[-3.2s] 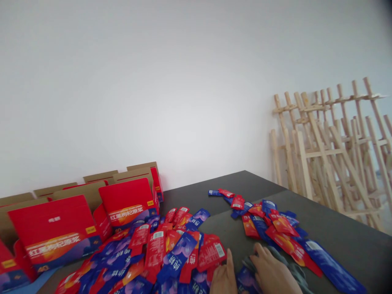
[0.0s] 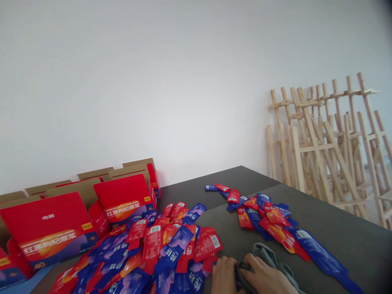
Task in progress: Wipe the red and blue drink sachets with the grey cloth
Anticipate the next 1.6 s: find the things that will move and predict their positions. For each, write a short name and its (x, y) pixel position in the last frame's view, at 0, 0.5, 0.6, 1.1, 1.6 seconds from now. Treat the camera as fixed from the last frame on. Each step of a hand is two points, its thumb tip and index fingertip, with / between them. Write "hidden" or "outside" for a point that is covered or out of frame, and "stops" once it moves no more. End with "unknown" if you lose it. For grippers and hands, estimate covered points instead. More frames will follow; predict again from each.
blue drink sachet: hidden (239, 260) (237, 262) (240, 268) (238, 267)
left hand: outside/(239, 270) (222, 268)/(229, 262) (226, 272)/(236, 268) outside/(241, 290) outside/(232, 288)
right hand: (260, 286)/(241, 275) (277, 272)/(257, 258) (278, 269)/(260, 256) (271, 290)/(246, 275) unknown

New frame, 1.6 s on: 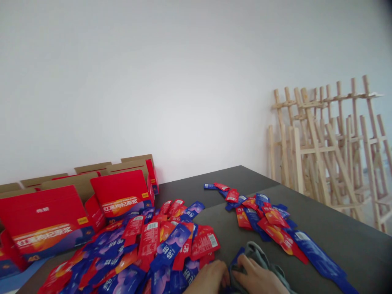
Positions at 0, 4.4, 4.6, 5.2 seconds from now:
blue drink sachet: (235, 266) (208, 257) stops
red drink sachet: (243, 217) (241, 218) (241, 218) (239, 229)
left hand: outside/(228, 287) (247, 233)/(244, 233) (249, 234)/(246, 233) (252, 245)/(251, 246)

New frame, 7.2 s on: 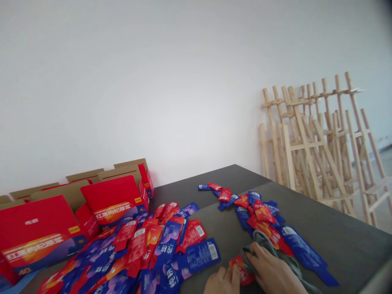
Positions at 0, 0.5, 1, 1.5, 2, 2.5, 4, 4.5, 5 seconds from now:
grey cloth: (269, 253) (249, 257) (267, 253) (246, 264) (243, 265) hidden hidden (251, 253) (254, 264)
red drink sachet: (241, 271) (223, 285) (240, 283) (223, 289) (229, 287) (234, 286) hidden (190, 242) (189, 246)
red drink sachet: (273, 236) (273, 236) (273, 236) (273, 236) (273, 236) (273, 236) (273, 236) (268, 235) (246, 241)
right hand: (261, 270)/(245, 258) (239, 277)/(225, 266) (263, 269)/(245, 258) (237, 293)/(230, 291) (225, 289)/(223, 288) unknown

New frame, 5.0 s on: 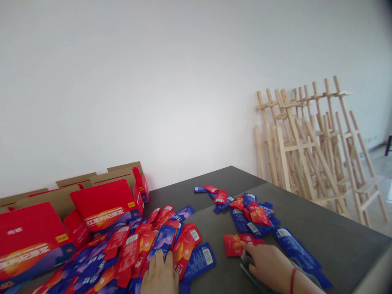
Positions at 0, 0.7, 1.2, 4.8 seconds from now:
grey cloth: (250, 268) (264, 259) (256, 269) (260, 248)
red drink sachet: (242, 244) (241, 260) (235, 265) (234, 271)
left hand: (168, 270)/(173, 254) (245, 273)/(236, 250) unknown
right hand: (254, 262)/(244, 251) (258, 235)/(254, 235) (250, 247)/(246, 248) (255, 266)/(239, 254)

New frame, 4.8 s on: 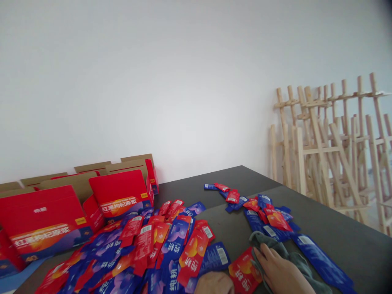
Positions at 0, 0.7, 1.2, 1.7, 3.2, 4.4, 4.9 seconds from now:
grey cloth: (276, 252) (272, 254) (268, 257) (261, 254) (266, 251) (279, 259) (285, 265)
red drink sachet: (246, 272) (233, 275) (242, 275) (240, 281) (248, 270) (211, 244) (204, 240)
blue drink sachet: (320, 261) (320, 261) (320, 261) (320, 261) (320, 261) (320, 261) (302, 247)

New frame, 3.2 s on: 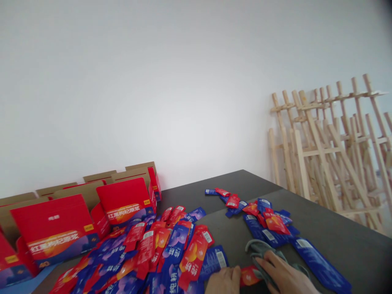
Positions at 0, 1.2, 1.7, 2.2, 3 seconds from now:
grey cloth: (266, 256) (281, 265) (287, 271) (276, 279) (281, 261)
red drink sachet: (250, 276) (212, 249) (205, 246) (206, 241) (201, 251)
blue drink sachet: (318, 264) (318, 264) (302, 251) (259, 263) (246, 279)
left hand: (232, 289)/(237, 271) (200, 271)/(207, 242) (194, 264)/(200, 244) (209, 268)/(216, 247) (240, 281)/(248, 274)
right hand: (275, 282)/(254, 263) (288, 268)/(280, 248) (291, 261)/(293, 266) (286, 292)/(269, 265) (259, 270)/(243, 265)

